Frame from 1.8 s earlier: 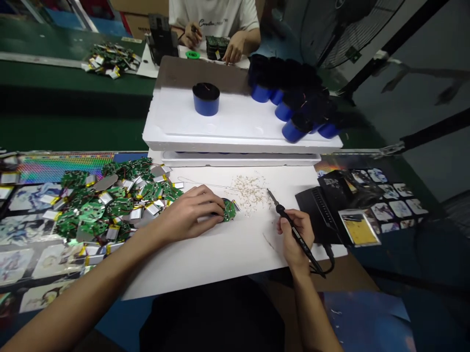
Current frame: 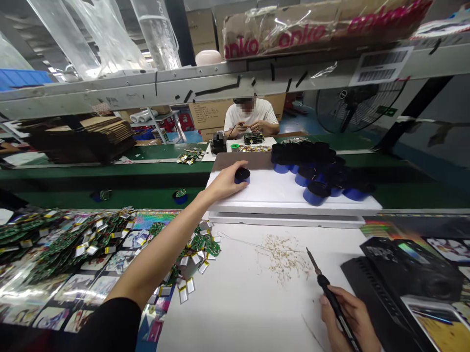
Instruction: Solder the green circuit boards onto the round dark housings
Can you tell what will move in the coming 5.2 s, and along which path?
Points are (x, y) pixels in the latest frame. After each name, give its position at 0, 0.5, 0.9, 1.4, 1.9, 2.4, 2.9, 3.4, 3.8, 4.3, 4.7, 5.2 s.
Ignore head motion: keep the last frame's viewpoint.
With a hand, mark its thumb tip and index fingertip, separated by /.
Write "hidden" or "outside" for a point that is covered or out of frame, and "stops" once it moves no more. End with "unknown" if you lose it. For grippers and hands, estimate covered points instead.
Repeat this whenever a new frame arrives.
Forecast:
black soldering iron: (332, 298) (323, 308) (310, 309) (297, 291) (280, 269) (311, 292) (288, 289) (280, 285) (278, 278) (277, 278) (276, 278) (279, 284)
round dark and blue housing: (242, 176) (251, 280) (249, 279) (249, 279) (249, 279) (250, 278) (249, 270) stops
green circuit board with battery: hidden hidden (193, 237) (236, 236) (255, 252) (280, 271) (263, 275) (251, 275) stops
left hand: (248, 186)/(247, 163) (259, 305)/(262, 262) (200, 240)/(196, 236) (236, 236)/(235, 228) (255, 259)/(244, 252) (243, 291)/(260, 277) (250, 267)/(250, 268) (249, 267)/(249, 270) (250, 271)/(249, 272) (251, 269)/(249, 272) (249, 269)/(249, 272) (247, 267)/(246, 272)
right hand: (320, 294)/(329, 287) (304, 304)/(302, 288) (294, 305)/(287, 295) (267, 290)/(274, 276) (250, 269)/(261, 255) (277, 288)/(292, 270) (265, 290)/(268, 271) (261, 283)/(260, 268) (257, 269)/(260, 262) (255, 270)/(261, 263) (254, 272)/(259, 264) (260, 283)/(262, 272)

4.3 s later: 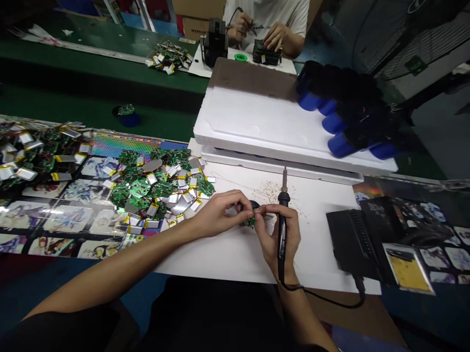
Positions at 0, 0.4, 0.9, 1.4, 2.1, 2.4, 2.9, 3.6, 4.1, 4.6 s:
black soldering iron: (283, 224) (281, 223) (282, 228) (325, 243) (317, 257) (314, 254) (311, 253) (320, 257) (296, 241) (282, 223)
left hand: (254, 213)/(250, 215) (252, 213)/(251, 215) (249, 211)/(249, 215) (245, 216)/(247, 221) (244, 215)/(246, 222) (244, 215)/(245, 221) (244, 216)/(245, 221) (243, 215)/(246, 221) (243, 216)/(246, 221) (248, 215)/(249, 219)
right hand: (257, 214)/(267, 208) (255, 215)/(265, 210) (259, 224)/(267, 217) (320, 238)/(320, 222) (301, 241)/(298, 242) (293, 237)/(292, 238) (287, 237)/(287, 236) (301, 237)/(300, 235) (273, 234)/(276, 222) (259, 225)/(262, 213)

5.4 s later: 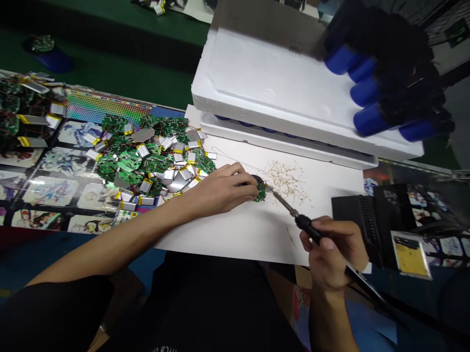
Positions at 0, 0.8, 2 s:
black soldering iron: (327, 244) (314, 259) (327, 239)
right hand: (324, 236)/(320, 228) (292, 235)/(293, 237) (316, 221)/(320, 220)

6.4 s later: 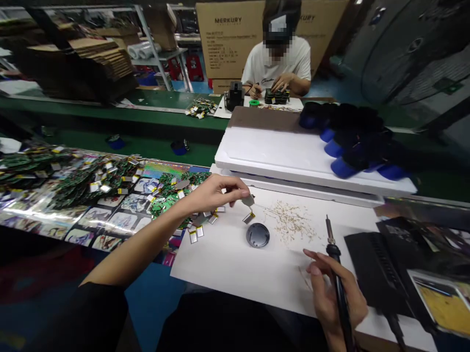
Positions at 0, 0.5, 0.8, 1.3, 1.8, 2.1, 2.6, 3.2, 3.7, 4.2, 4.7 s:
black soldering iron: (338, 279) (298, 237) (318, 246) (296, 250) (283, 248) (286, 245) (287, 240) (283, 241) (283, 241) (292, 247) (324, 267)
green circuit board with battery: (248, 199) (274, 225) (288, 230) (272, 237) (262, 238) stops
left hand: (248, 192)/(247, 198) (270, 225)/(275, 228) (255, 230)/(272, 213) (257, 240)/(258, 238) (258, 230)/(259, 230) (259, 232)/(258, 232) (260, 234)/(260, 234) (259, 233)/(258, 233) (260, 233)/(258, 233) (256, 233)/(256, 237) (254, 234)/(255, 239)
right hand: (310, 265)/(316, 254) (263, 235)/(283, 221) (278, 241)/(303, 229) (269, 249)/(280, 233) (261, 248)/(265, 232) (261, 244)/(267, 229) (265, 236)/(271, 227) (264, 237)/(267, 229) (264, 237)/(267, 229) (274, 245)/(274, 234) (311, 255)/(311, 248)

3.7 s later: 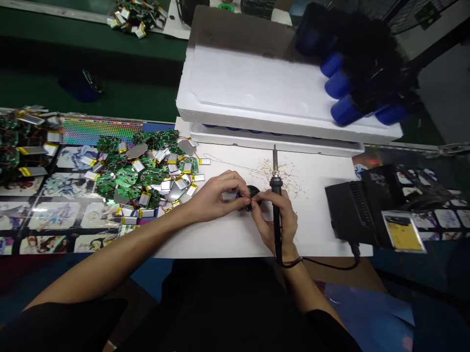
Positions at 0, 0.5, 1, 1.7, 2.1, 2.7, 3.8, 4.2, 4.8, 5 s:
black soldering iron: (277, 205) (288, 211) (322, 226) (316, 235) (314, 235) (313, 237) (286, 211) (286, 201) (281, 208) (280, 209)
green circuit board with battery: (250, 202) (253, 202) (253, 202) (252, 201) (252, 201) (252, 202) (253, 202) (255, 197) stops
right hand: (254, 203)/(259, 196) (266, 210)/(268, 201) (307, 216)/(308, 209) (296, 225)/(297, 220) (293, 226)/(293, 223) (291, 227)/(292, 225) (252, 217)/(265, 205) (256, 209)/(267, 194) (255, 208)/(260, 200) (256, 209)/(260, 201)

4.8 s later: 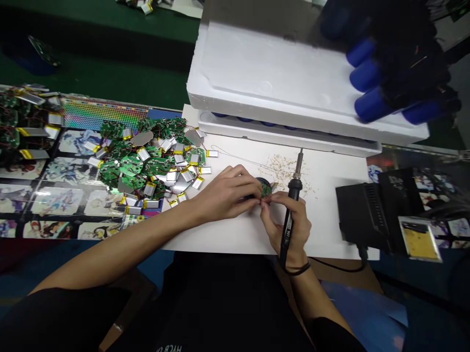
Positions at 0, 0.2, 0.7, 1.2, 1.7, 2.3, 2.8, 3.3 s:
black soldering iron: (292, 207) (291, 208) (340, 233) (329, 263) (323, 261) (323, 258) (354, 244) (333, 232)
right hand: (263, 205)/(270, 198) (264, 206)/(270, 199) (345, 235)/(347, 216) (310, 242)/(310, 240) (305, 243)/(304, 240) (305, 243)/(302, 241) (344, 227)/(346, 227) (325, 213)/(323, 212)

